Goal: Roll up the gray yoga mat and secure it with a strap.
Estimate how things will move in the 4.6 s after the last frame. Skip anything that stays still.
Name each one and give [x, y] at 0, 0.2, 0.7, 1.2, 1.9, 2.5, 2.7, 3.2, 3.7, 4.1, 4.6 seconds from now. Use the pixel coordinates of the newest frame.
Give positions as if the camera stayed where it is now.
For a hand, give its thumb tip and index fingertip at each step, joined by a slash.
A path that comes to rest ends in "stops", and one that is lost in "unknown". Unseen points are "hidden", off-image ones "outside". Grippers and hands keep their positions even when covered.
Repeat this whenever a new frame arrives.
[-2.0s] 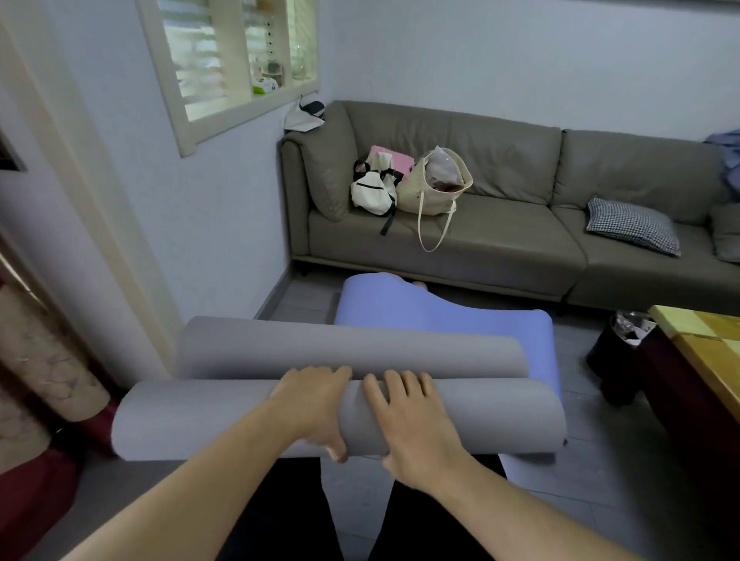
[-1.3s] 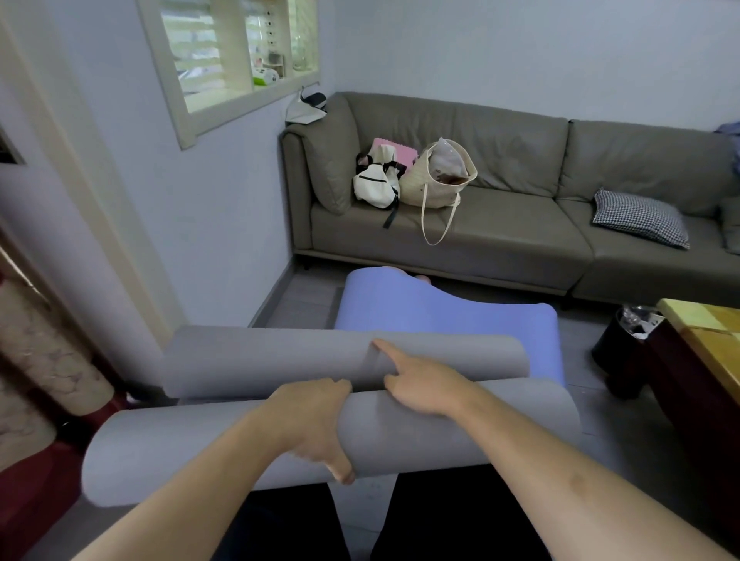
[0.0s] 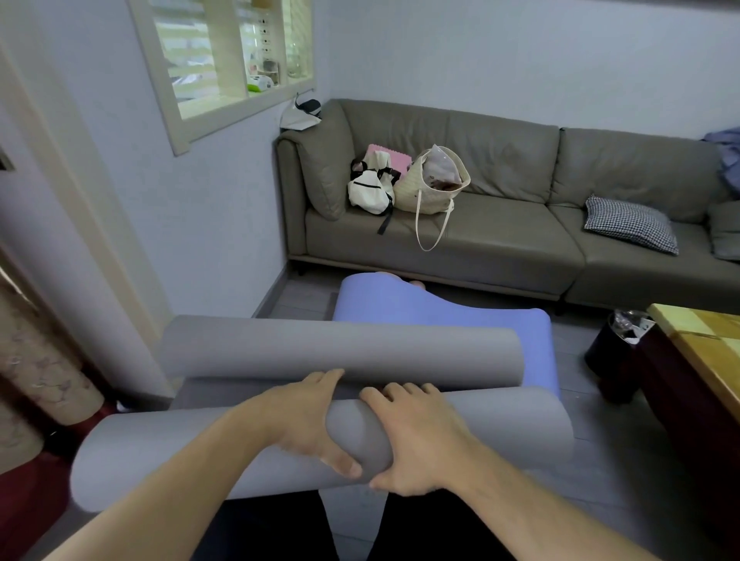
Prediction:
gray yoga mat: [345, 419] [346, 418] [346, 406] [350, 397] [354, 427] [353, 419] [347, 412] [354, 402] [347, 426] [351, 423] [358, 417]
left hand: [359, 478]/[345, 374] [365, 464]/[332, 360] [346, 465]/[335, 391] [318, 440]/[330, 385] [325, 484]/[334, 421] [336, 482]/[336, 418] [338, 474]/[338, 405] [336, 472]/[341, 384] [348, 486]/[350, 410] [354, 478]/[350, 388] [364, 467]/[357, 378]
right hand: [376, 485]/[371, 408] [372, 476]/[370, 406] [373, 478]/[369, 379] [368, 441]/[369, 376] [382, 382]/[377, 352] [376, 376]/[379, 362] [356, 437]/[371, 385] [360, 452]/[364, 374] [393, 475]/[371, 396] [360, 412]/[367, 367] [355, 448]/[376, 387]

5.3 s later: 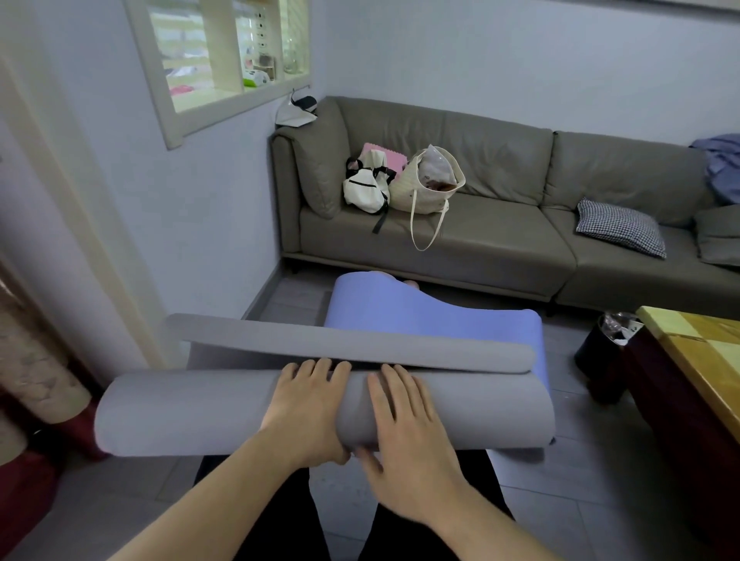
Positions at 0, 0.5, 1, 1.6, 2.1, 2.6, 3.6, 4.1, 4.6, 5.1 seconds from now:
gray yoga mat: [353, 403] [352, 395] [357, 386] [356, 402] [346, 397] [340, 408] [332, 236] [353, 296] [356, 352] [372, 354]
left hand: [352, 450]/[347, 365] [342, 440]/[340, 357] [321, 450]/[334, 361] [322, 462]/[330, 390] [348, 451]/[347, 362] [341, 449]/[334, 385] [315, 171]/[310, 139] [363, 322]/[346, 254] [360, 377]/[353, 336] [370, 301]/[361, 330]
right hand: [360, 442]/[375, 376] [386, 470]/[382, 379] [405, 440]/[387, 372] [364, 362]/[364, 342] [388, 382]/[388, 370] [375, 455]/[361, 363] [369, 335]/[368, 256] [381, 214]/[358, 227] [371, 318]/[365, 315] [385, 296]/[383, 316]

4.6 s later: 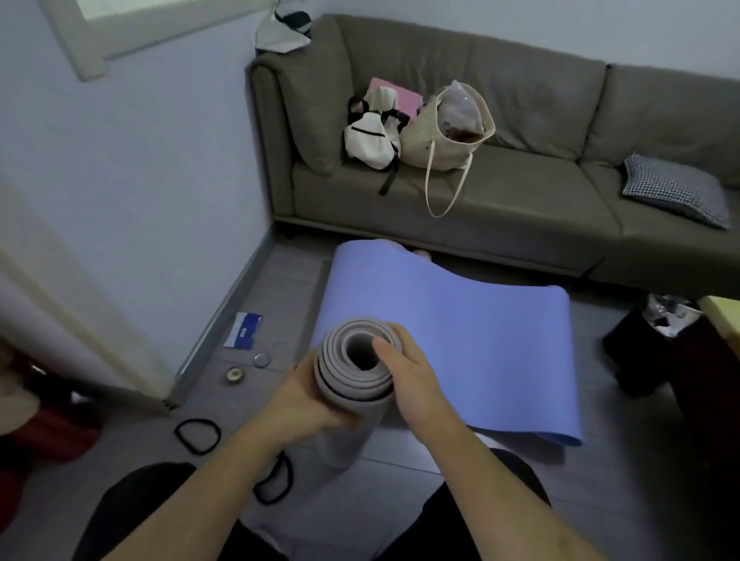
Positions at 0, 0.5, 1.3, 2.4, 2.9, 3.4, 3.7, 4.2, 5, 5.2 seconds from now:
gray yoga mat: [354, 387] [375, 390] [380, 388] [358, 377] [349, 369] [230, 393] [292, 394] [302, 393] [307, 356] [319, 393]
black elastic loop strap: [198, 436] [198, 436] [198, 436] [198, 436] [198, 436] [198, 436] [201, 428] [205, 416] [269, 303] [282, 324]
left hand: [359, 424]/[351, 358] [374, 319]/[362, 352] [369, 310]/[357, 330] [362, 343]/[336, 353] [329, 330]/[333, 323] [234, 370]/[239, 354] [198, 408]/[205, 411] [229, 425]/[221, 426] [253, 304]/[269, 278] [287, 331]/[291, 269]
right hand: [376, 340]/[367, 334] [395, 305]/[392, 329] [396, 306]/[396, 325] [372, 327]/[394, 330] [336, 330]/[354, 322] [228, 363]/[237, 354] [205, 384]/[209, 383] [224, 391]/[227, 388] [338, 321]/[339, 283] [377, 346]/[379, 309]

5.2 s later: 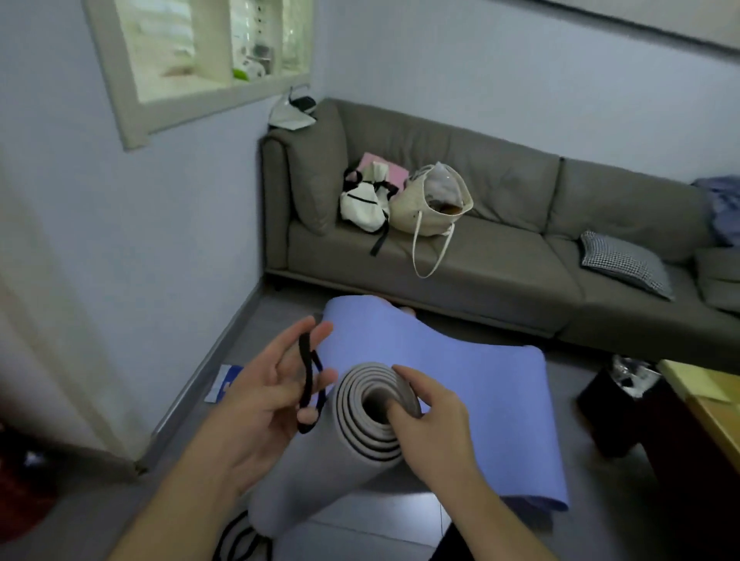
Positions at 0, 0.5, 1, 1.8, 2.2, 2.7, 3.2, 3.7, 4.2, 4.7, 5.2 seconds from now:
gray yoga mat: [335, 451] [412, 465] [395, 499] [395, 463] [388, 485] [391, 482] [397, 453] [392, 448] [381, 455] [384, 464] [368, 470]
black elastic loop strap: [310, 382] [376, 448] [395, 399] [362, 445] [384, 428] [384, 428] [402, 431] [409, 434] [377, 461] [381, 456] [356, 467]
left hand: [317, 389]/[321, 331] [409, 503]/[388, 384] [411, 491]/[432, 374] [367, 505]/[390, 374] [388, 463]/[406, 369] [388, 462]/[393, 369] [404, 457]/[399, 367] [408, 467]/[416, 379] [402, 430]/[398, 386] [359, 383]/[368, 381] [359, 413]/[361, 398]
right hand: [390, 404]/[391, 368] [432, 417]/[439, 382] [402, 426]/[404, 403] [410, 420]/[422, 402] [396, 405]/[405, 390] [400, 419]/[410, 434] [422, 401]/[455, 406] [405, 393]/[422, 409] [408, 406]/[403, 433] [404, 423]/[415, 408] [381, 450]/[385, 434]

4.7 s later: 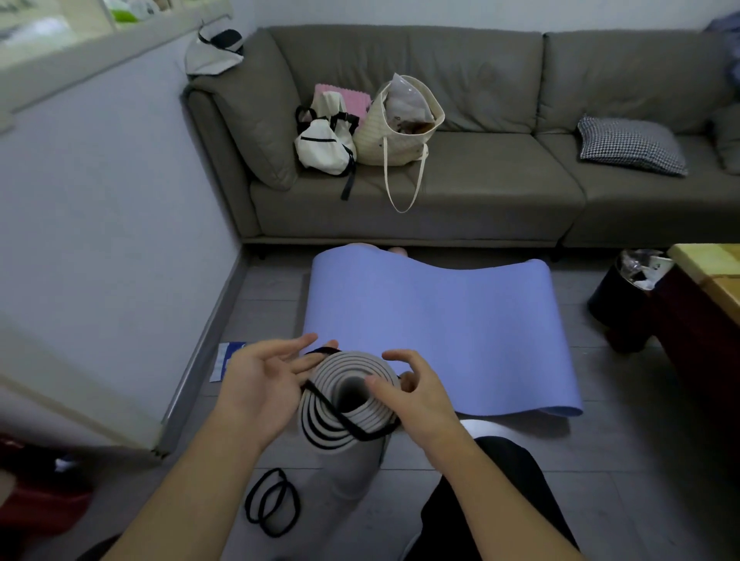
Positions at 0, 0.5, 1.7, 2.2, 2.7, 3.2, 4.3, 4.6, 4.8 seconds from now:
gray yoga mat: [349, 422] [331, 432] [337, 421] [357, 414] [362, 400] [279, 347] [296, 338] [289, 370] [291, 371]
black elastic loop strap: [341, 416] [322, 429] [341, 440] [354, 461] [354, 451] [290, 383] [296, 363] [300, 376] [309, 382]
left hand: [302, 346]/[322, 340] [318, 375]/[321, 358] [273, 441]/[303, 442] [281, 451]/[305, 455] [293, 457]/[296, 404] [300, 333]/[230, 287] [222, 271]/[251, 301] [222, 339]/[219, 359] [210, 367]/[204, 398]
right hand: [364, 377]/[379, 357] [340, 410]/[349, 391] [359, 368]/[363, 384] [397, 415]/[388, 416] [389, 407]/[382, 406] [330, 330]/[330, 357] [275, 362]/[329, 212] [288, 370]/[323, 236] [293, 367]/[329, 243]

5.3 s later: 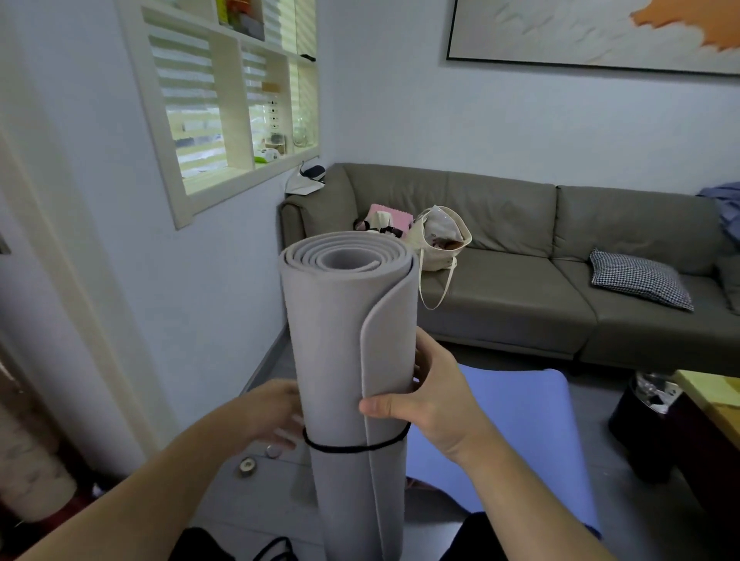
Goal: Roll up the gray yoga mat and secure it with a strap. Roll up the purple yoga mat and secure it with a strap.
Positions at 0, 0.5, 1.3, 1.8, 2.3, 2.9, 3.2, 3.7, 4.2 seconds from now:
gray yoga mat: [354, 393] [364, 400] [341, 378] [265, 376] [131, 411] [50, 442] [55, 447] [105, 413] hidden
black elastic loop strap: [355, 448] [359, 475] [99, 501] [99, 501] [99, 501] [99, 501] [99, 501] [99, 501] hidden
left hand: [312, 407]/[325, 420] [328, 401]/[332, 421] [369, 370]/[314, 297] [287, 412]/[261, 335] [164, 410]/[101, 356] [65, 427]/[5, 389] [61, 432]/[12, 396] [236, 361]/[240, 349] [314, 360]/[321, 354]
right hand: [363, 407]/[378, 336] [392, 414]/[380, 355] [363, 335]/[369, 308] [275, 362]/[285, 319] [135, 422]/[145, 384] [93, 442]/[49, 386] [118, 431]/[85, 384] [300, 442]/[296, 440] [386, 456]/[388, 466]

